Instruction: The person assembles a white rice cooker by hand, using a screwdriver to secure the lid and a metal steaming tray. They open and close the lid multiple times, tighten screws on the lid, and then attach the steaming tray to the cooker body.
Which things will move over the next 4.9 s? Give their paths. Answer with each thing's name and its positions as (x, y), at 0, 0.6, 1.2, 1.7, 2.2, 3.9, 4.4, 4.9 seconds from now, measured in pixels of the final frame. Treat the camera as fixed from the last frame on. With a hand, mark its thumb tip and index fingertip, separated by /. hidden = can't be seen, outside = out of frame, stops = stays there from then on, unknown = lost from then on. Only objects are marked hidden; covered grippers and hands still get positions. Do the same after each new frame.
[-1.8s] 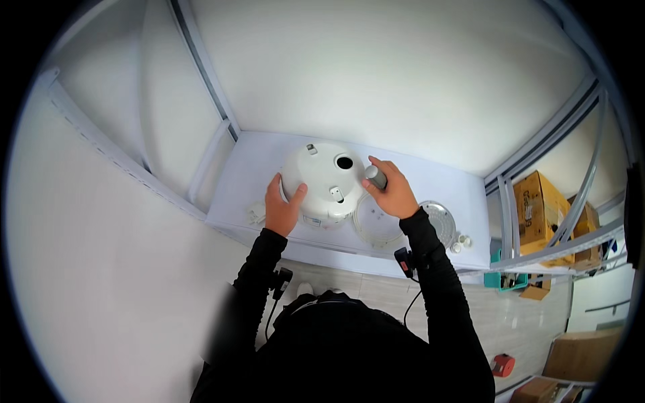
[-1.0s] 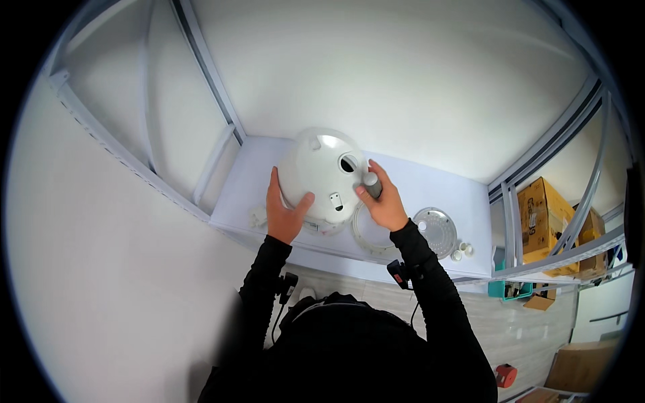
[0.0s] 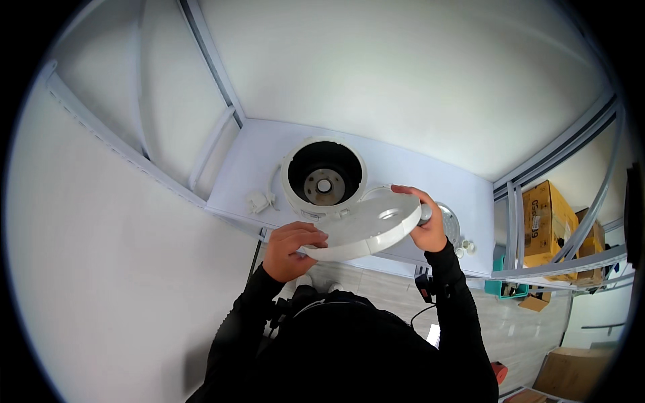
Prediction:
white rice cooker lid: (364, 228) (358, 224) (356, 225) (292, 228) (230, 213) (252, 180) (243, 180) (243, 180)
gray-handled screwdriver: (423, 214) (423, 209) (425, 210) (364, 245) (304, 222) (299, 217) (345, 197) (361, 184)
left hand: (320, 250)/(324, 237) (322, 235)/(321, 216) (325, 240)/(326, 219) (230, 246)/(232, 217) (206, 236)/(200, 215) (239, 195)/(224, 190) (283, 203)/(277, 180) (312, 200)/(285, 168)
right hand: (398, 218)/(402, 188) (400, 220)/(401, 186) (403, 218)/(404, 191) (358, 237)/(355, 230) (295, 218)/(282, 204) (283, 222)/(312, 203) (335, 194)/(359, 190) (352, 190)/(367, 173)

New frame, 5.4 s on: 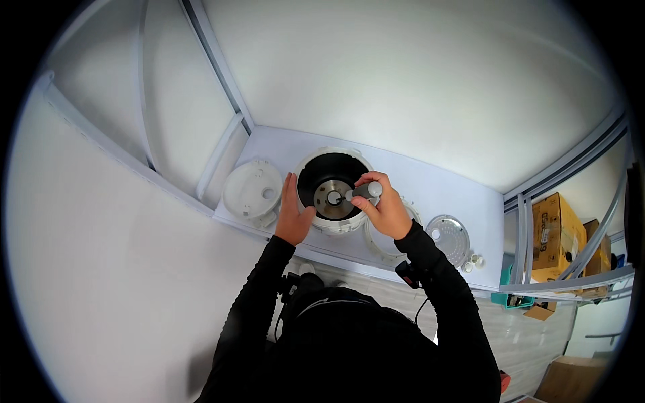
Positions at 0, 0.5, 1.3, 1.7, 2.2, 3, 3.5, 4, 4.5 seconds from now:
white rice cooker lid: (252, 188) (252, 188) (252, 188) (252, 188) (252, 188) (265, 190) (259, 175) (302, 237) (343, 279)
gray-handled screwdriver: (361, 192) (356, 189) (356, 183) (358, 185) (389, 196) (311, 215) (297, 247) (371, 257) (404, 266)
right hand: (353, 200)/(365, 175) (345, 195)/(357, 175) (346, 186)/(360, 172) (349, 189)/(362, 174) (379, 202)/(396, 180) (294, 235)/(307, 214) (293, 240)/(280, 228) (342, 255)/(370, 223) (390, 269)/(389, 252)

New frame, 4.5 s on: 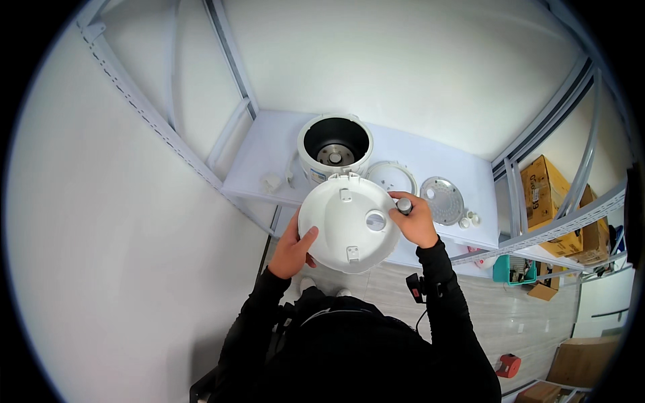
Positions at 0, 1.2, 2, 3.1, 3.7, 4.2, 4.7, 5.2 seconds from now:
white rice cooker lid: (349, 224) (360, 209) (359, 194) (351, 151) (339, 130) (335, 136) stops
gray-handled screwdriver: (403, 208) (416, 196) (416, 190) (403, 171) (391, 154) (383, 151) stops
left hand: (315, 231)/(307, 205) (321, 212)/(314, 194) (320, 209)/(314, 188) (317, 182)/(308, 169) (321, 176)/(300, 146) (326, 175)/(297, 144) stops
right hand: (391, 211)/(388, 196) (402, 191)/(397, 185) (411, 168)/(398, 170) (394, 154)/(392, 145) (372, 148)/(383, 130) (366, 142)/(379, 135) (364, 145)/(376, 142) (363, 146)/(375, 142)

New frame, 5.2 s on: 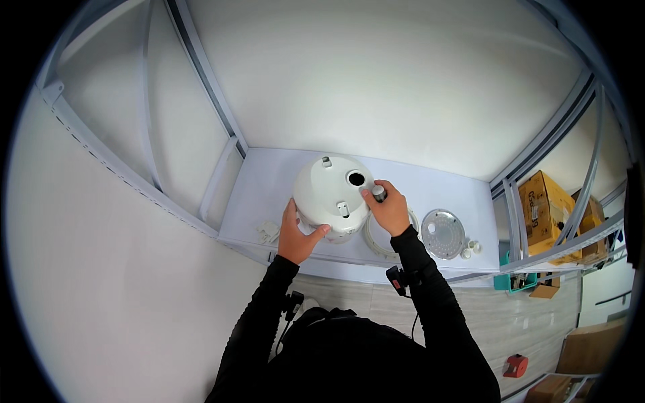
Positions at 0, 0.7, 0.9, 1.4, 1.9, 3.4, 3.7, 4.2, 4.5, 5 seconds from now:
gray-handled screwdriver: (379, 194) (372, 208) (375, 211) (410, 242) (379, 258) (336, 271) (360, 256) (358, 247) (356, 244) (355, 241)
small white plastic hinge cover: (267, 232) (267, 232) (267, 232) (267, 232) (267, 232) (299, 254) (334, 254) (334, 239) stops
left hand: (327, 227)/(296, 196) (311, 225)/(286, 201) (309, 227)/(287, 207) (295, 269)/(289, 260) (274, 250)/(266, 240) (314, 268)/(304, 249) (330, 263)/(326, 250) (328, 245)/(317, 222) (334, 241)/(326, 213) (333, 239)/(325, 215)
right hand: (364, 192)/(375, 184) (357, 208)/(371, 197) (360, 210)/(375, 196) (395, 239)/(398, 231) (370, 255)/(372, 246) (325, 272)/(321, 258) (344, 258)/(351, 249) (342, 246)/(349, 240) stops

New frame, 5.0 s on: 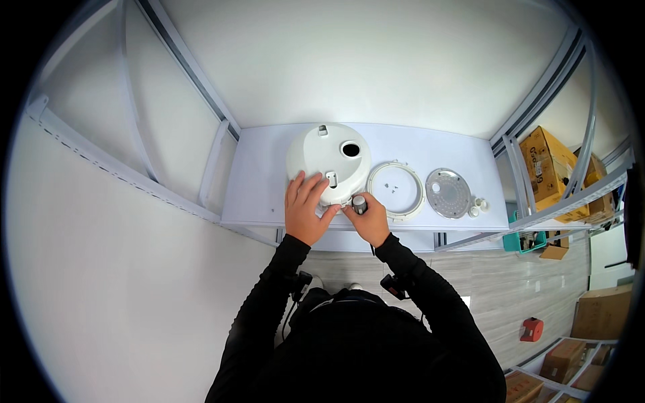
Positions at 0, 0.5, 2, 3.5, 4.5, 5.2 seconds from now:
gray-handled screwdriver: (360, 207) (361, 203) (374, 225) (401, 286) (430, 320) (429, 316)
small metal screw: (272, 210) (272, 210) (272, 210) (333, 252) (370, 281) (371, 275)
left hand: (337, 206)/(326, 182) (336, 208)/(327, 183) (280, 212)/(274, 202) (331, 247)/(336, 244) (363, 272)/(370, 270) (366, 268)/(372, 265)
right hand: (345, 208)/(353, 201) (347, 205)/(354, 199) (374, 221)/(375, 207) (420, 294)/(424, 279) (447, 332)/(454, 315) (446, 329)/(454, 311)

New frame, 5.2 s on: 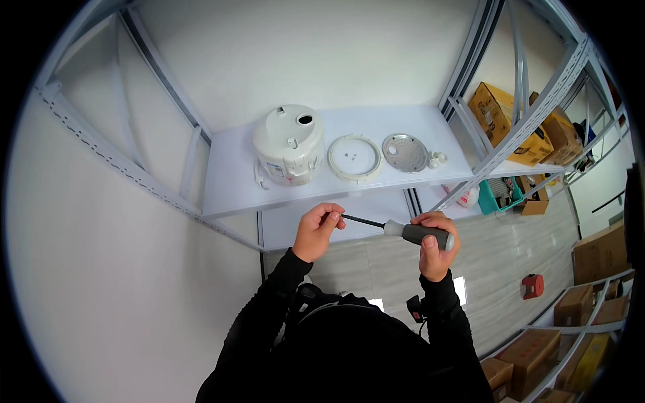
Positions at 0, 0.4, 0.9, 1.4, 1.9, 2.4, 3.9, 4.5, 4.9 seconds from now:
gray-handled screwdriver: (402, 231) (394, 218) (348, 223) (328, 211) (324, 208) (323, 208) (324, 208) stops
small metal screw: (341, 215) (331, 210) (308, 190) (311, 181) (312, 177) (304, 169) stops
left hand: (336, 214)/(341, 212) (325, 209)/(331, 206) (304, 187)/(307, 185) (307, 176)/(309, 180) (310, 173)/(312, 179) (314, 186)/(321, 182) (320, 196)/(327, 192) (321, 200)/(331, 191) (323, 201)/(332, 191)
right hand: (423, 238)/(425, 222) (412, 227)/(420, 211) (358, 244)/(360, 225) (331, 231)/(337, 214) (324, 228)/(332, 213) (336, 216)/(334, 214) (335, 220)/(338, 217) (334, 217)/(335, 215) (331, 215)/(334, 220)

